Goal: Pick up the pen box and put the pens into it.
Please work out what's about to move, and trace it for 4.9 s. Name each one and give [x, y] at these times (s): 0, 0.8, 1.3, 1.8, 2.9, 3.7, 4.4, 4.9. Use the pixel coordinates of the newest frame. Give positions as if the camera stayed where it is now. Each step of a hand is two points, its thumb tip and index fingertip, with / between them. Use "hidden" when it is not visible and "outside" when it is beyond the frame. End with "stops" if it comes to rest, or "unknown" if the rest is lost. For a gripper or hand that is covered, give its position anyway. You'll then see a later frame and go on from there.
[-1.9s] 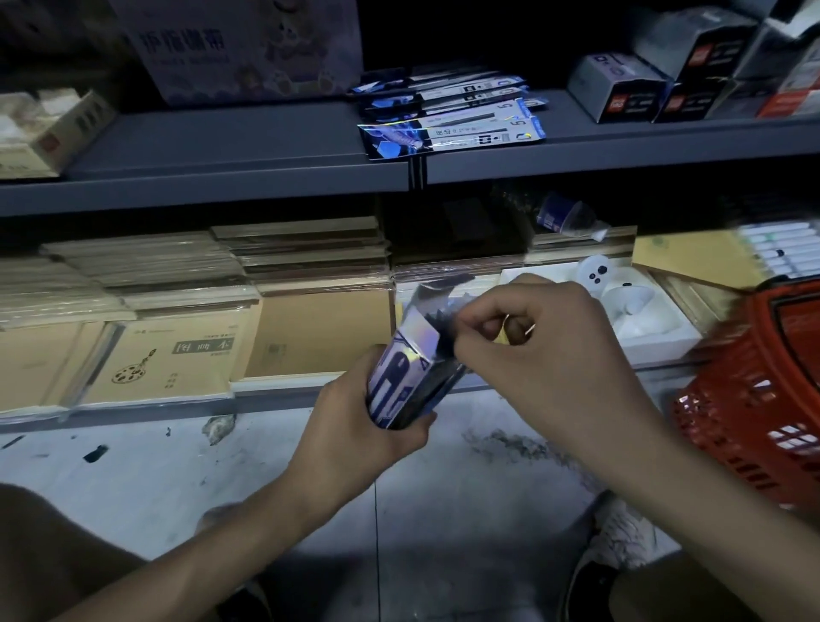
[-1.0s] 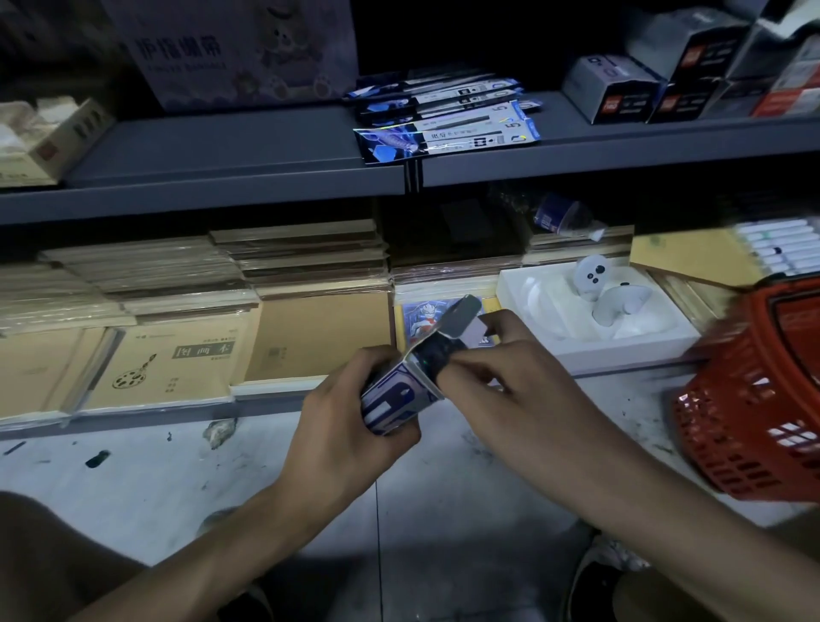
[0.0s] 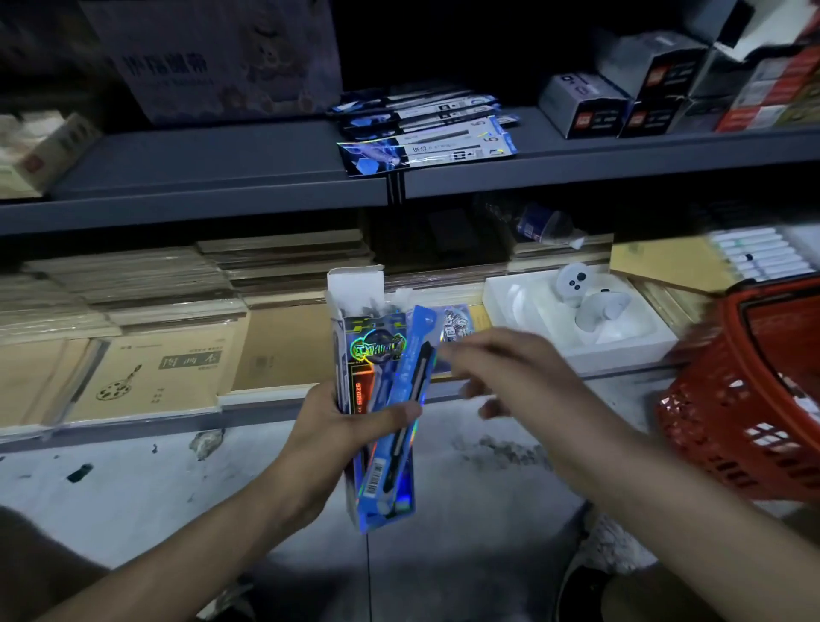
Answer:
holographic pen box: [372, 404] [351, 402] [367, 392] [387, 412] [396, 419] [397, 423] [398, 424] [389, 438]
blue pen packet: [398, 413] [549, 261] [536, 301] [433, 329] [432, 371] [436, 374] [422, 380] [413, 385]
left hand: [421, 419]/[411, 390] [412, 447]/[394, 384] [419, 444]/[395, 337] [432, 461]/[407, 383] [434, 457]/[410, 405] [430, 461]/[410, 406] [436, 467]/[421, 406] [426, 466]/[416, 417]
right hand: [439, 347]/[440, 361] [486, 266]/[494, 288] [479, 317]/[481, 344] [401, 347]/[412, 329] [399, 387]/[418, 399] [404, 392]/[409, 403] [416, 394]/[403, 438] [419, 418]/[433, 440]

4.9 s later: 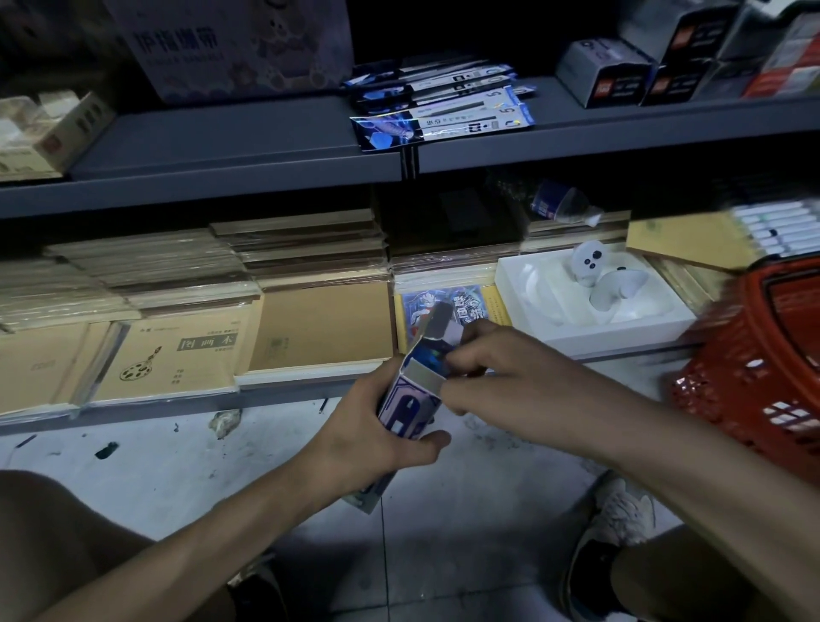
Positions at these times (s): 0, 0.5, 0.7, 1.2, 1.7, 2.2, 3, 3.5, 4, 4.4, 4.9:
holographic pen box: [407, 410] [421, 406] [407, 400] [434, 402] [410, 323] [414, 331] [428, 358] [430, 355] [394, 334] [390, 330] [400, 320]
left hand: [444, 439]/[434, 391] [444, 457]/[442, 398] [447, 425]/[436, 376] [453, 359]/[441, 316] [438, 281]/[408, 209] [448, 304]/[433, 220] [467, 297]/[458, 252] [478, 312]/[429, 238] [434, 352]/[416, 287] [438, 346]/[407, 294] [452, 336]/[413, 294]
right hand: [438, 389]/[452, 412] [452, 409]/[443, 409] [500, 331]/[436, 310] [478, 302]/[477, 272] [459, 249]/[440, 211] [473, 260]/[439, 236] [423, 228]/[416, 241] [439, 225]/[436, 228] [395, 279]/[385, 253] [411, 276]/[385, 249] [416, 274]/[394, 250]

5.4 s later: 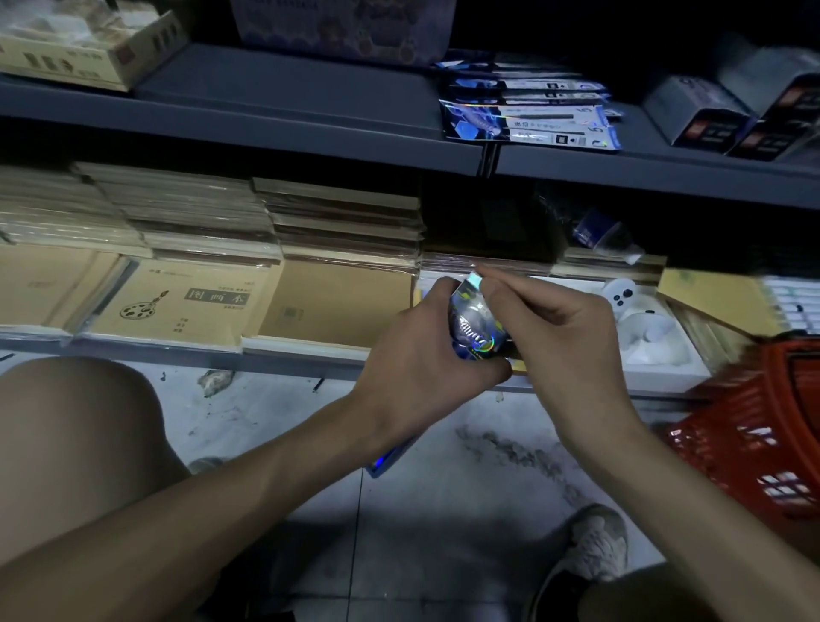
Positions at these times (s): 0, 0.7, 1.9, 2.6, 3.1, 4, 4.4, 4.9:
holographic pen box: [461, 344] [477, 374] [479, 412] [462, 403] [410, 454] [445, 485] [472, 463] [475, 385]
left hand: [508, 361]/[481, 313] [532, 410]/[526, 357] [522, 434]/[538, 350] [520, 422]/[513, 362] [493, 414]/[497, 383] [500, 477]/[516, 459] [519, 458]/[520, 392] [518, 386]/[499, 297]
right hand: [493, 288]/[482, 267] [531, 339]/[495, 281] [545, 357]/[550, 337] [525, 365]/[517, 350] [502, 398]/[495, 366] [483, 514]/[492, 442] [519, 493]/[523, 420] [526, 375]/[514, 340]

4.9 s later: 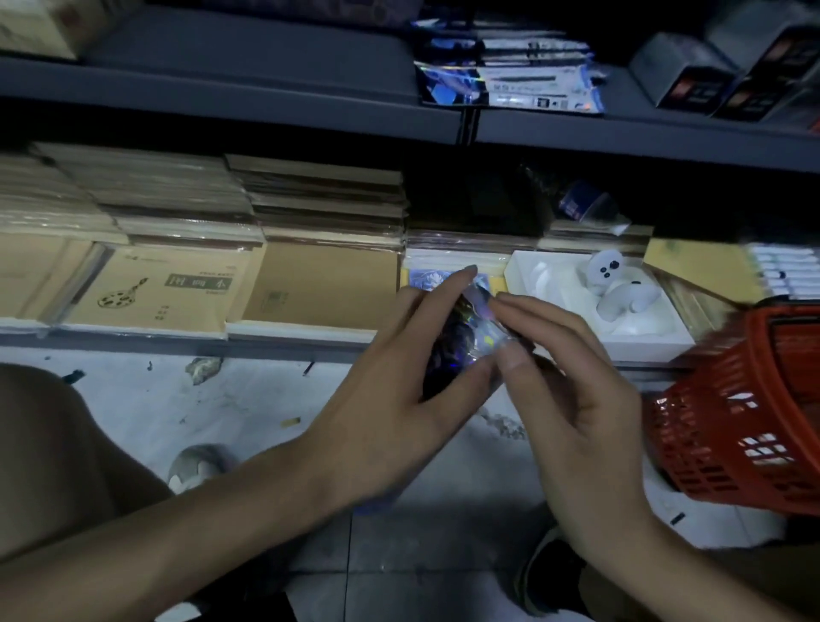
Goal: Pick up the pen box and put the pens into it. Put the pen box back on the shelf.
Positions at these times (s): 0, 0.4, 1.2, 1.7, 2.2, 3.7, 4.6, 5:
holographic pen box: [455, 357] [467, 367] [484, 328] [501, 276] [576, 200] outside outside outside
left hand: [497, 355]/[479, 266] [495, 281]/[495, 213] [482, 229]/[504, 198] [479, 189]/[477, 157] [476, 147]/[477, 107] outside/[805, 13] outside/[773, 8] outside
right hand: [506, 344]/[493, 309] [522, 272]/[510, 243] [525, 249]/[527, 212] [509, 264]/[546, 173] [632, 282]/[633, 220] outside outside outside

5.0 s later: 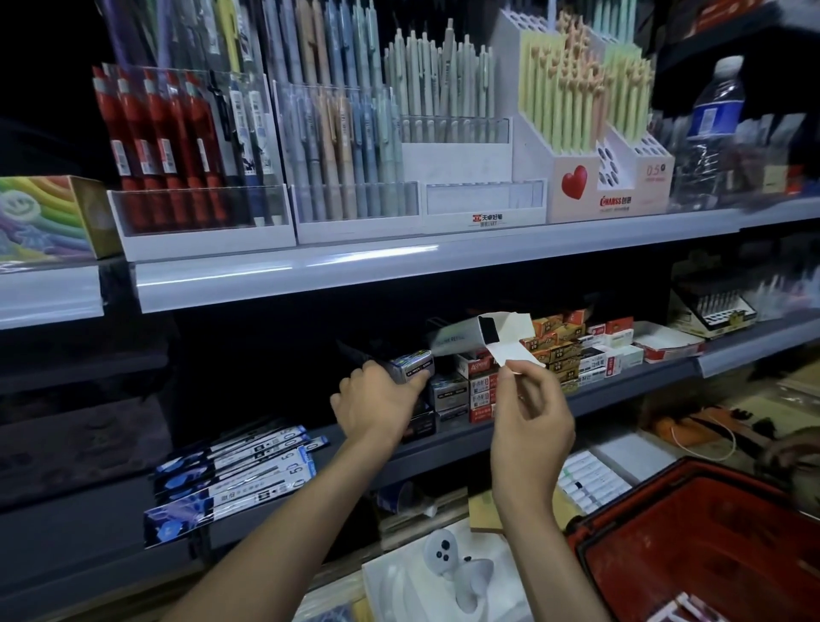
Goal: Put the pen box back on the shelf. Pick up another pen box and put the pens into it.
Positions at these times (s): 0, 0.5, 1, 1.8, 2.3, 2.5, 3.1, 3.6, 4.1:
holographic pen box: [404, 364] [414, 358] [445, 365] stops
silver and blue 0.5 pen box: [471, 335] [478, 311] [502, 305] [491, 420] outside outside outside [138, 620] [345, 522]
left hand: [425, 366]/[380, 381] [422, 354]/[393, 361] [454, 365]/[428, 377] [428, 403]/[423, 376] outside/[333, 555] outside/[284, 596] outside/[109, 587] [77, 559]/[136, 547] [258, 585]/[253, 536]
right hand: [509, 373]/[508, 365] [512, 357]/[513, 348] [547, 345]/[553, 338] [559, 392]/[545, 379] [349, 492]/[320, 481] [295, 513]/[260, 509] [170, 578]/[165, 549] outside/[118, 569] [309, 534]/[338, 499]

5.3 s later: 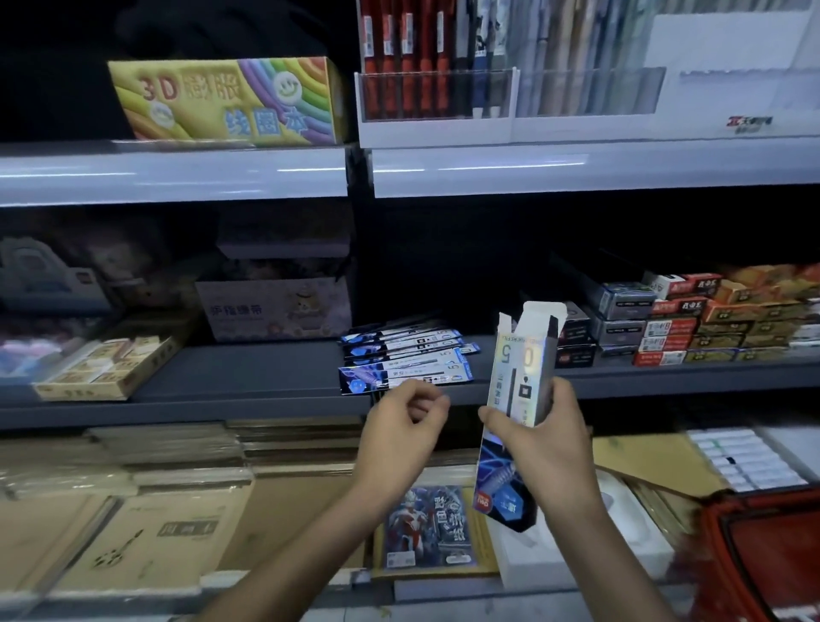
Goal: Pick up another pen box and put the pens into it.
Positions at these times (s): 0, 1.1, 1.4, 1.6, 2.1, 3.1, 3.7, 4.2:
silver and blue 0.5 pen box: [515, 423] [548, 421] [553, 418] [550, 415] [555, 424] [501, 389] [378, 351] [342, 354]
bunch of blue and white pen packets: [404, 360] [404, 360] [404, 360] [413, 354] [410, 361] [396, 356] [254, 444] [269, 526]
left hand: [445, 394]/[446, 396] [460, 416]/[418, 309] [454, 411]/[422, 312] [457, 412]/[415, 323] [456, 395]/[406, 323] [395, 388]/[376, 371] [290, 431]/[285, 434] [339, 509]/[342, 495]
right hand: [481, 409]/[520, 394] [508, 410]/[549, 416] [510, 413]/[546, 403] [506, 415]/[549, 413] [512, 427]/[551, 419] [487, 385]/[513, 398] [387, 373]/[380, 334] [346, 443]/[318, 413]

